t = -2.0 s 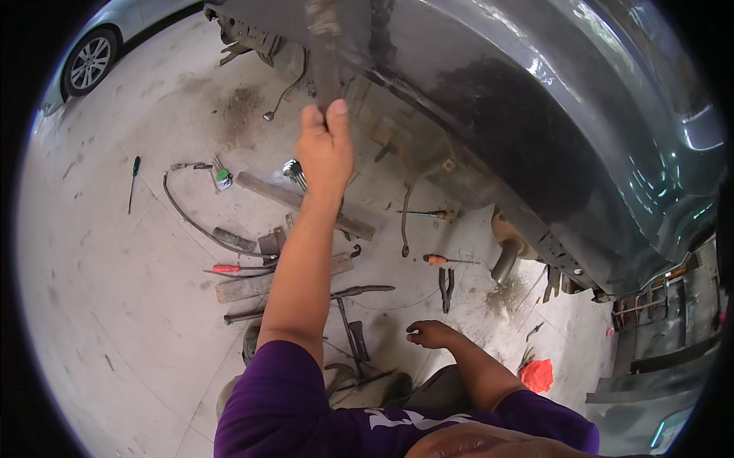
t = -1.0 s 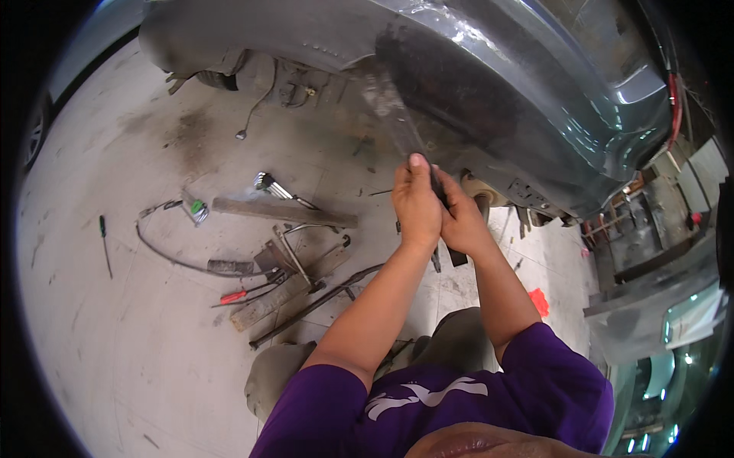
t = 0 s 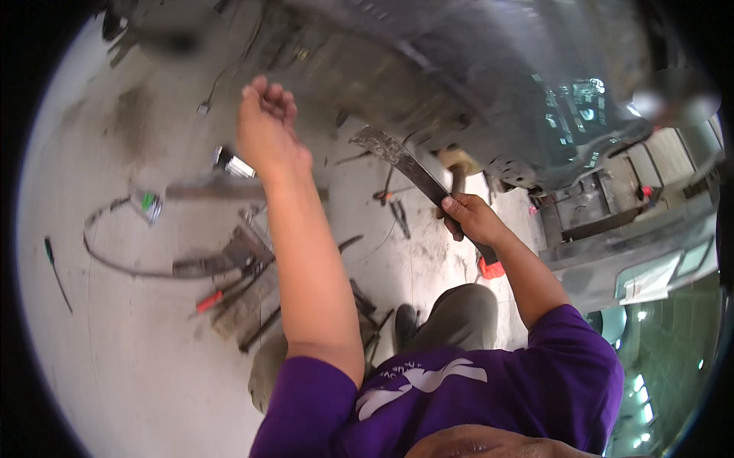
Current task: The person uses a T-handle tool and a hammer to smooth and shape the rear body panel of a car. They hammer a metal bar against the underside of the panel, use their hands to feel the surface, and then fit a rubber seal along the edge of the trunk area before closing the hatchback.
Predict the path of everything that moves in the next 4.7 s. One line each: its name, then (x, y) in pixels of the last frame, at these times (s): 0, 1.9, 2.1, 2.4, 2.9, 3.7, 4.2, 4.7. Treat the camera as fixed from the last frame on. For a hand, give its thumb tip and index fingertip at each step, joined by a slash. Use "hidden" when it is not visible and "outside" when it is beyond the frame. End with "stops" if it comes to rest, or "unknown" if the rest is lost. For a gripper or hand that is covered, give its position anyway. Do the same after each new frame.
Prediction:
flat curved steel pry bar: (427, 185) (380, 260) stops
T-shaped steel pick hammer: hidden (363, 383) (358, 383) (368, 386) (419, 231) (485, 79) (498, 105) (500, 93)
right hand: (445, 197)/(445, 217) (375, 361)/(374, 360) (369, 365)/(367, 362) (383, 369)/(377, 370) (429, 252)/(419, 239) (503, 135)/(490, 106) (500, 143)/(497, 128) (498, 138)/(491, 119)

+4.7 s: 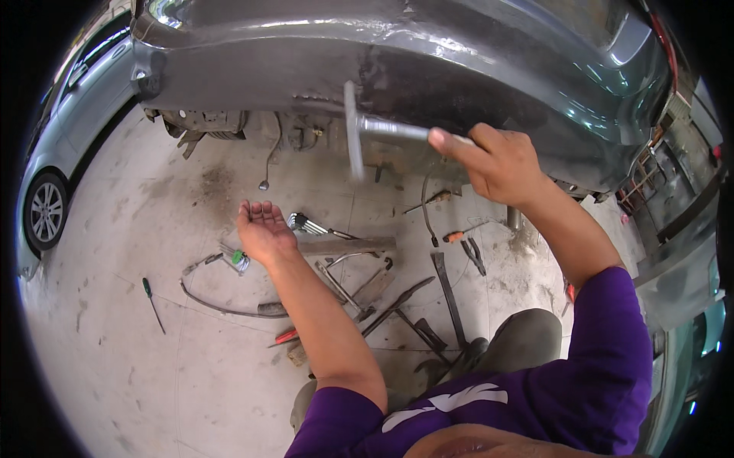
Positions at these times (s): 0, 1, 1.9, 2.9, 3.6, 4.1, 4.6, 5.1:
T-shaped steel pick hammer: (390, 128) (386, 141) (392, 132) (397, 114) (393, 106) (421, 169) (428, 156) (444, 158)
right hand: (469, 155)/(430, 145) (471, 155)/(433, 136) (480, 157)/(443, 137) (472, 126)/(436, 108) (461, 118)/(432, 96) (478, 159)/(445, 139) (492, 177)/(466, 165) (503, 183)/(479, 162)

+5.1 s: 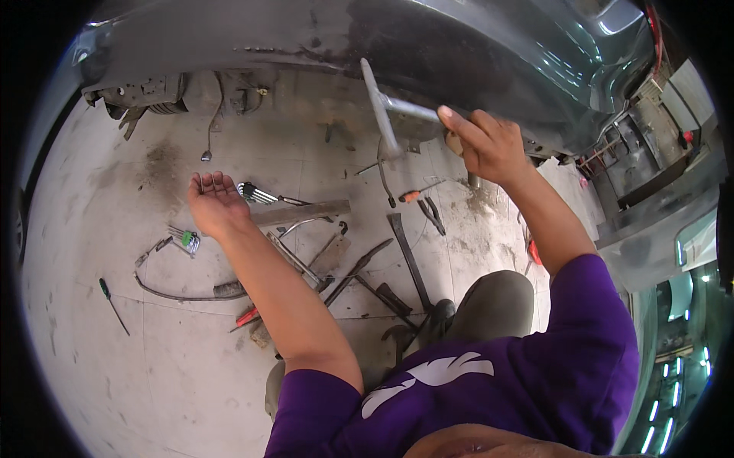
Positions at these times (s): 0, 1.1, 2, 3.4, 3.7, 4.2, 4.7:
T-shaped steel pick hammer: (407, 109) (410, 120) outside (324, 66) (295, 100) (270, 62) (269, 59)
left hand: (191, 184)/(197, 176) (195, 180)/(201, 176) (198, 180)/(204, 172) (207, 171)/(212, 165) (203, 174)/(207, 168) (197, 176)/(203, 169) (196, 175)/(202, 168)
right hand: (470, 139)/(445, 115) (458, 128)/(432, 106) (501, 63)/(494, 24) (412, 84)/(353, 75) (380, 98)/(318, 103) (366, 66)/(310, 66) (359, 67)/(306, 58)

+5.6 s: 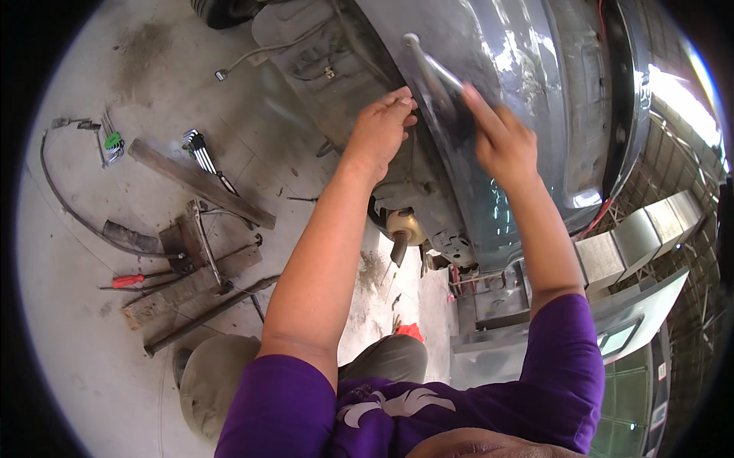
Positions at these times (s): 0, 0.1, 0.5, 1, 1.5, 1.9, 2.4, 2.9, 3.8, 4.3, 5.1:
T-shaped steel pick hammer: (436, 69) (431, 71) (422, 74) (418, 77) (411, 83) (389, 123) (409, 141) (405, 73) (390, 304) (402, 339) (400, 340)
gray car hatchback tailgate: (505, 97) (505, 97) (505, 97) (505, 97) (505, 97) (505, 97) (505, 97) (505, 97) (505, 97) (491, 96) (491, 84)
left hand: (409, 101)/(409, 94) (408, 102)/(409, 95) (402, 106)/(405, 98) (368, 102)/(373, 94) (296, 89)/(311, 84) (286, 87)/(302, 82) (278, 84)/(295, 78) (283, 87)/(301, 82) (342, 65)/(351, 66) (413, 70)/(418, 75) (420, 78)/(420, 87)
right hand: (482, 120)/(465, 90) (477, 126)/(459, 91) (463, 130)/(447, 94) (449, 134)/(442, 98) (434, 149)/(429, 111) (429, 159)/(429, 123) (439, 176)/(440, 156) (432, 139)/(427, 101) (406, 320)/(401, 301) (407, 353)/(408, 345) (409, 355)/(409, 344)

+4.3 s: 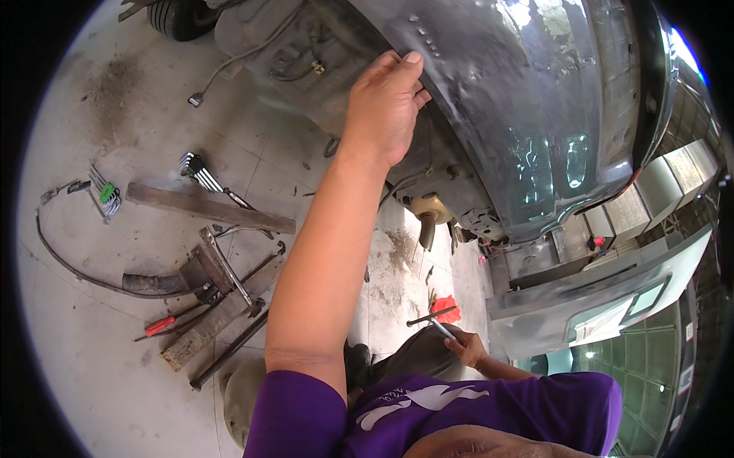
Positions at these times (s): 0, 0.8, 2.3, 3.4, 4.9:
T-shaped steel pick hammer: (439, 326) (438, 328) (359, 312) (362, 299) (668, 236)
gray car hatchback tailgate: (522, 80) (518, 62) (664, 206) (629, 209) (698, 125)
left hand: (419, 54)/(425, 56) (428, 59)/(430, 70) (641, 43)/(625, 37) (647, 164)/(688, 125) (590, 194)/(653, 178)
right hand: (446, 341)/(446, 331) (448, 343)/(447, 331) (377, 320)/(371, 309) (378, 308)/(368, 298) (645, 277)/(664, 254)

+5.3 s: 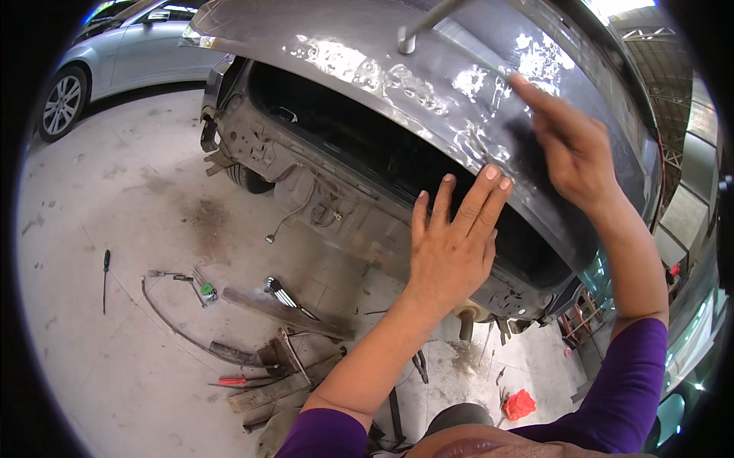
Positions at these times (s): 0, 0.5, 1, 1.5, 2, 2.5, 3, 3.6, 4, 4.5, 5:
T-shaped steel pick hammer: (464, 40) (409, 19) (381, 13) (374, 11) (366, 10) (359, 9) (384, 9) (411, 10) (463, 39) (491, 39) (450, 22)
gray car hatchback tailgate: (487, 74) (481, 66) (475, 62) (474, 58) (471, 58) (467, 60) (476, 60) (480, 62) (490, 70) stops
right hand: (552, 114)/(530, 77) (509, 73)/(471, 43) (455, 37)/(413, 14) (403, 17)/outside outside (428, 10)/outside outside (500, 46)/(466, 9) (544, 116)/(514, 84) (563, 111)/(542, 75) (546, 87)/(512, 53)

